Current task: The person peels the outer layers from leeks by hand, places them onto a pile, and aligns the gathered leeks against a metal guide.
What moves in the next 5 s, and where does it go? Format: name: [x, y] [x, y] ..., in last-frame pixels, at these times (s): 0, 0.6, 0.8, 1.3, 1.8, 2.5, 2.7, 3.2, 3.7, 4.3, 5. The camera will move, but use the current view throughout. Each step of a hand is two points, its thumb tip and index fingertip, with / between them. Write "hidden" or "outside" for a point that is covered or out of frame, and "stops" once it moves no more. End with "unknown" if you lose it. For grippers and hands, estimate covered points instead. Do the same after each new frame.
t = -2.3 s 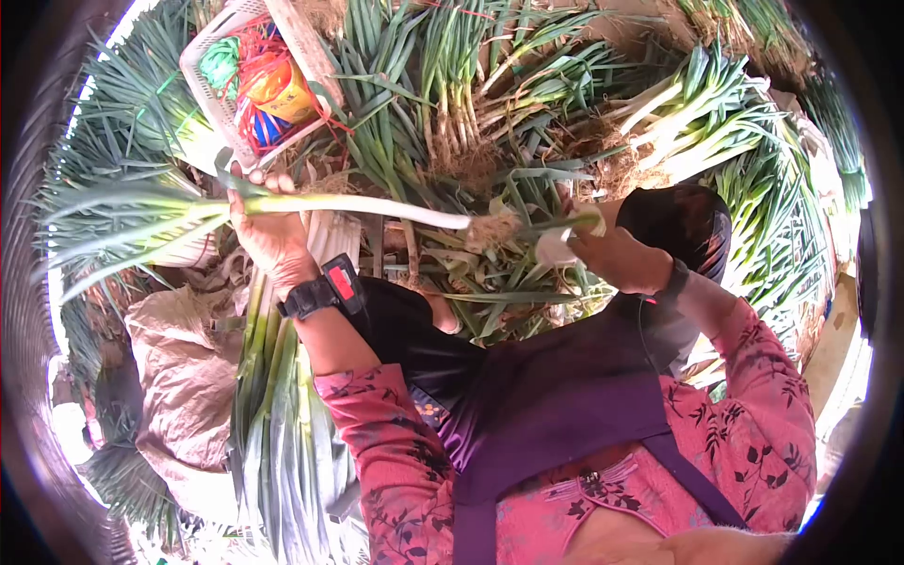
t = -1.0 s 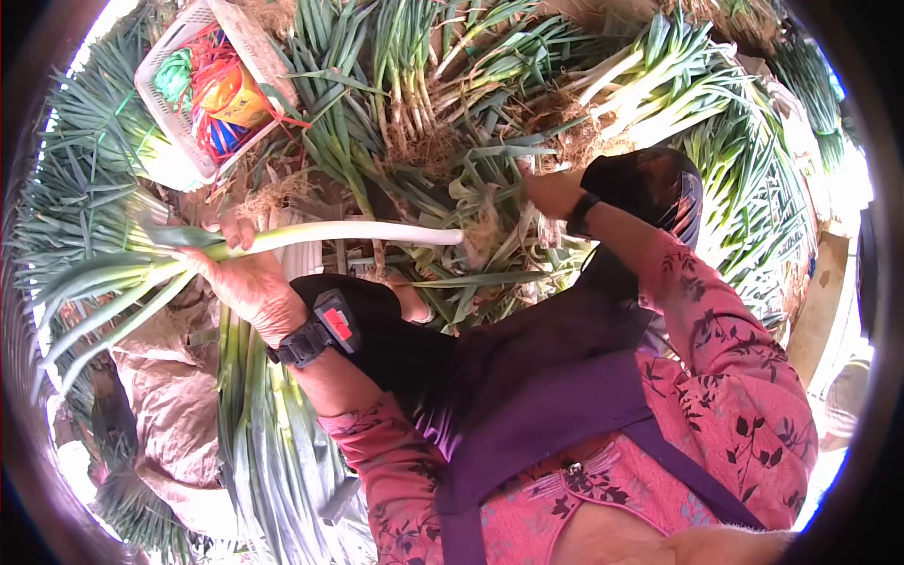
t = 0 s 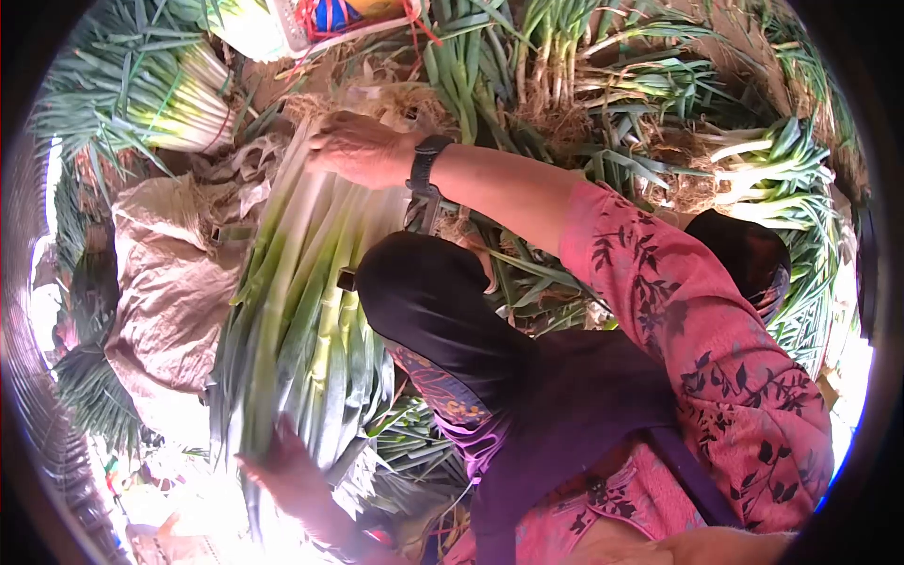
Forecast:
long leek with white stem: [280, 282] [306, 272] [319, 267] [327, 247] [314, 248] hidden hidden hidden hidden hidden hidden
slender leek with white stem: hidden hidden hidden hidden hidden hidden [577, 44] [564, 45] [595, 121] [589, 166] [405, 99]
left hand: [268, 443]/[251, 421] [300, 303]/[291, 280] [313, 310]/[305, 286] [318, 287]/[308, 269] [293, 287]/[286, 269] [334, 266]/[317, 242] [346, 253]/[319, 231] [357, 236]/[336, 218] [320, 232]/[308, 220] [556, 63]/[549, 64] [299, 34]/[343, 20]
right hand: [343, 157]/[328, 159] [361, 157]/[344, 160] [365, 163]/[352, 162] [361, 170]/[364, 168] [339, 157]/[340, 160] [455, 118]/[449, 115] [554, 88]/[551, 89] [554, 71]/[560, 83] [569, 141]/[563, 152] [584, 252]/[570, 233] [613, 260]/[606, 240]

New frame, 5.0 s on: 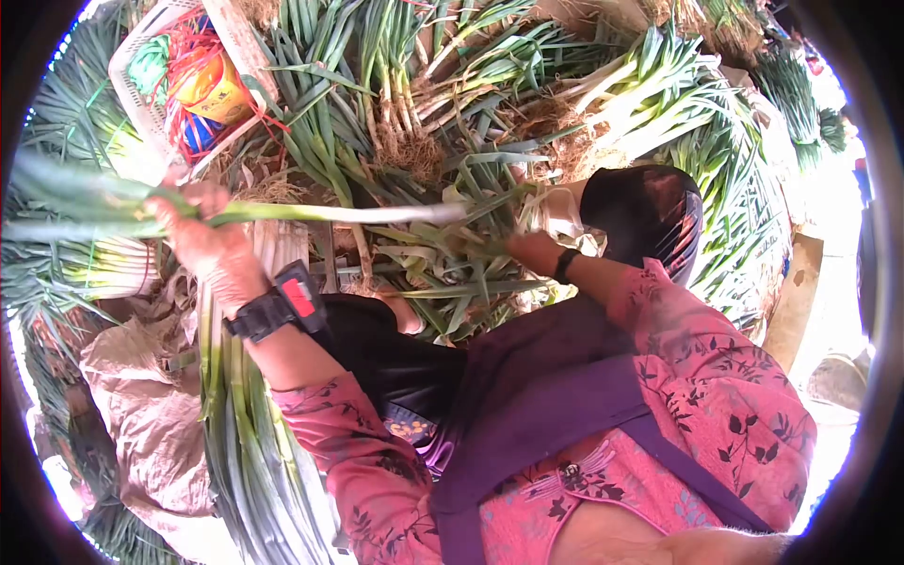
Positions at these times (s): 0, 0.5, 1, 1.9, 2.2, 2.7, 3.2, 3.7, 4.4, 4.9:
slender leek with white stem: [240, 212] [274, 216] [258, 191] [286, 186] [266, 213] [295, 157] [298, 145] [280, 204] [316, 216] [329, 212]
leek with white stem: hidden hidden hidden hidden [409, 92] [400, 83] [398, 94] [397, 135] [355, 193] [355, 172]
left hand: [145, 201]/[175, 170] [173, 213]/[198, 204] [157, 213]/[175, 194] [167, 195]/[188, 188] [177, 194]/[195, 183] [232, 157]/[243, 153] [244, 150]/[259, 148] [267, 143]/[276, 137] [320, 145]/[306, 142] [337, 149]/[337, 136]
right hand: [514, 252]/[499, 238] [376, 223]/[365, 191] [443, 181]/[442, 182] [472, 158]/[465, 164] [490, 176]/[488, 173] [407, 111]/[413, 113] [403, 161]/[402, 168] [406, 191]/[411, 205] [393, 209]/[385, 190] [382, 191]/[356, 185]

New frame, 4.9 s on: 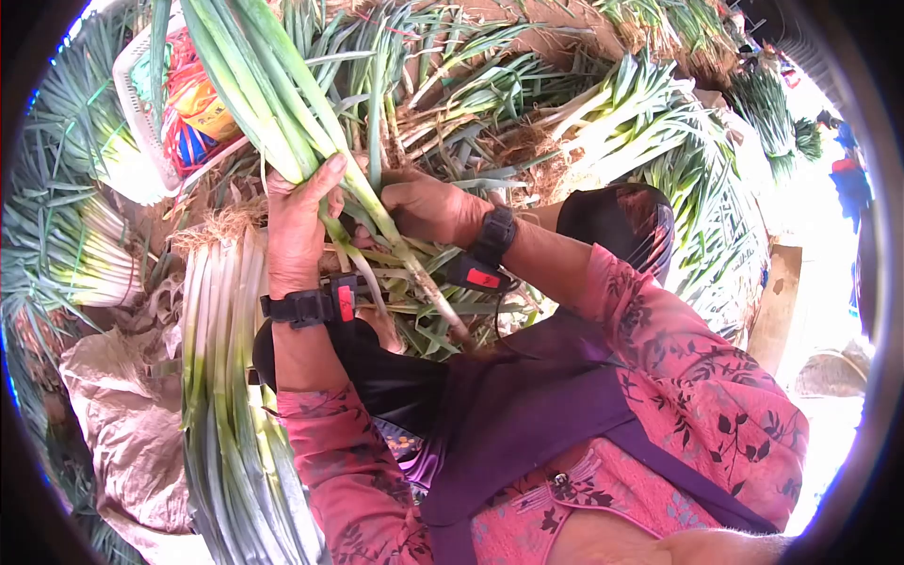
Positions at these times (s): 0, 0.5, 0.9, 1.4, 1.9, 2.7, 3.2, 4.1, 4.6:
slender leek with white stem: [325, 216] [361, 211] [269, 206] [292, 210] [267, 210] [234, 226] [242, 224] [278, 195] [291, 201]
leek with white stem: [353, 177] [397, 180] [282, 157] [300, 163] [275, 171] [241, 213] [246, 210] [289, 166] [297, 183]
thick leek with white stem: hidden hidden hidden hidden hidden hidden hidden [407, 167] [412, 148]
left hand: [336, 157]/[336, 147] [392, 178]/[392, 159] [240, 148]/[232, 136] [274, 142]/[264, 139] [237, 150]/[228, 147] [194, 186]/[190, 186] [196, 181]/[189, 177] [265, 152]/[255, 150] [293, 145]/[284, 135]
right hand: [374, 200]/[349, 195] [385, 168]/[382, 171] [507, 252]/[501, 243] [358, 203]/[357, 180] [410, 142]/[405, 147] [418, 210]/[413, 190] [479, 198]/[480, 196] [411, 247]/[406, 241] [415, 188]/[423, 196]

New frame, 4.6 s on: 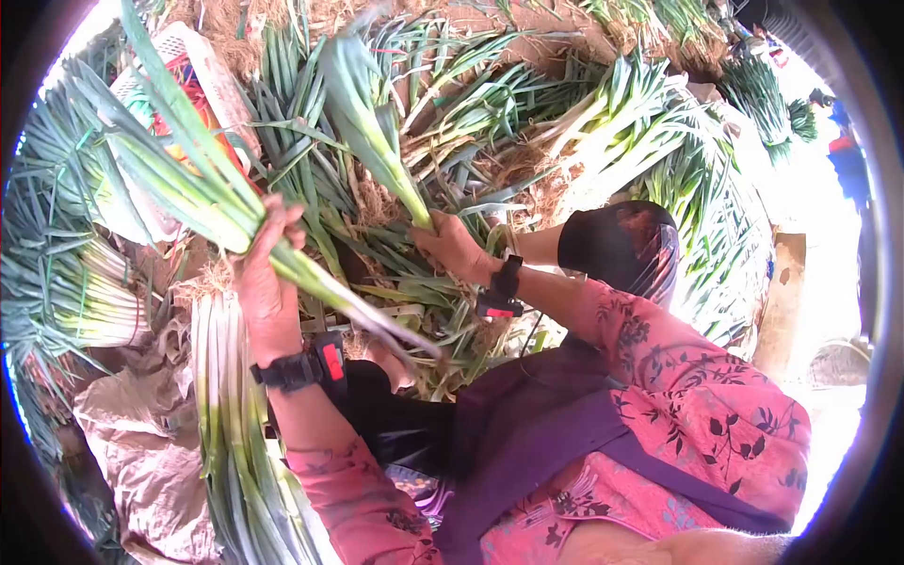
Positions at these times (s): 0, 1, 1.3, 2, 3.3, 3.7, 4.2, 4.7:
slender leek with white stem: [287, 270] [276, 305] [266, 316] [293, 296] [260, 289] [238, 294] [254, 289] [235, 294]
leek with white stem: [290, 257] [274, 295] [263, 306] [292, 286] [256, 281] [234, 285] [251, 279] [234, 281]
thick leek with white stem: [407, 191] [293, 238] [261, 249] [287, 234] [260, 239] [254, 235] [269, 237] [251, 250]
left hand: [281, 212]/[270, 199] [251, 234]/[231, 227] [217, 241]/[201, 242] [257, 217]/[254, 221] [220, 236]/[203, 240] [202, 242]/[167, 239] [219, 237]/[183, 232] [207, 249]/[168, 225]
right hand: [413, 233]/[422, 239] [479, 238]/[475, 234] [487, 220]/[482, 207] [341, 260]/[328, 250] [359, 229]/[351, 208] [437, 161]/[429, 170] [354, 240]/[351, 217] [423, 196]/[421, 203]

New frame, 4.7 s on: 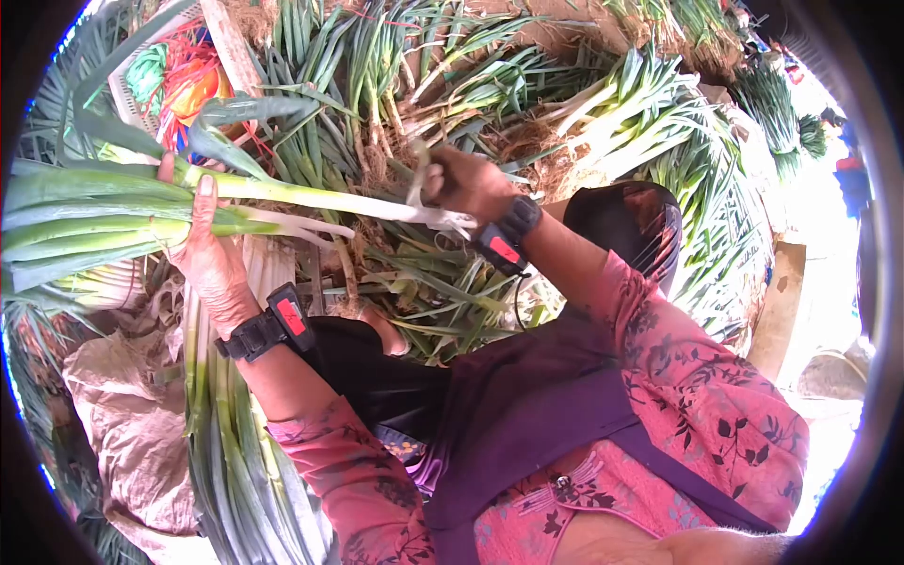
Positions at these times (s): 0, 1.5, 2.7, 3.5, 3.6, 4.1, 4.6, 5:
slender leek with white stem: [233, 229] [198, 265] [186, 265] [355, 153] [466, 90] [740, 166] hidden hidden
leek with white stem: [233, 215] [198, 258] [187, 258] [354, 143] [467, 81] [744, 168] hidden hidden
thick leek with white stem: [254, 188] [215, 216] [193, 222] [237, 228] [236, 239] [263, 228] [408, 144] [389, 136]
left hand: [211, 178]/[174, 157] [171, 224]/[149, 223] [149, 236]/[128, 238] [152, 234]/[166, 200] [157, 238]/[166, 206] [188, 214]/[191, 190] [331, 102]/[313, 72] [331, 121]/[268, 98]
right hand: [430, 152]/[428, 159] [505, 192]/[500, 182] [533, 215]/[530, 203] [418, 138]/[406, 117] [522, 84]/[514, 67] [728, 177]/[731, 184] [643, 175]/[624, 152] [537, 250]/[522, 246]

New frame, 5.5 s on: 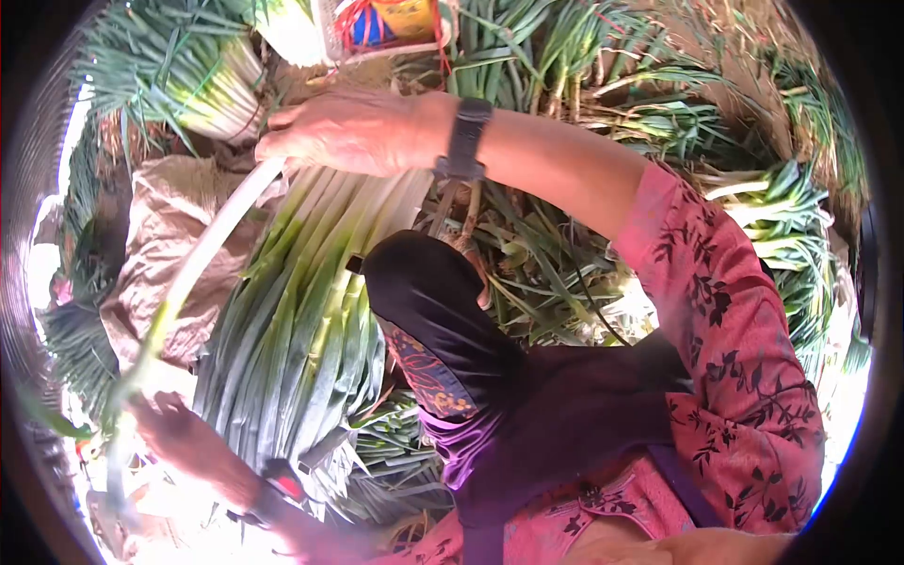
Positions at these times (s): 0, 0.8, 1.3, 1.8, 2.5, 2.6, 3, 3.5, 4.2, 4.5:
thick leek with white stem: [169, 308] [293, 234] [319, 256] [302, 267] [300, 250] [304, 253] [306, 246] [306, 246] hidden hidden
left hand: [132, 404]/[127, 385] [291, 282]/[285, 251] [293, 284]/[296, 265] [194, 350]/[196, 312] [286, 271]/[289, 247] [293, 272]/[298, 249] [315, 273]/[306, 251] [361, 299]/[332, 251] [341, 297]/[324, 249] [296, 272]/[284, 249]
right hand: [288, 158]/[289, 156] [349, 185]/[343, 176] [364, 194]/[355, 185] [360, 187]/[348, 183] [337, 173]/[327, 175] [350, 176]/[343, 176] [354, 188]/[348, 181] [356, 189]/[353, 184] [505, 221]/[503, 219] [551, 273]/[549, 273]

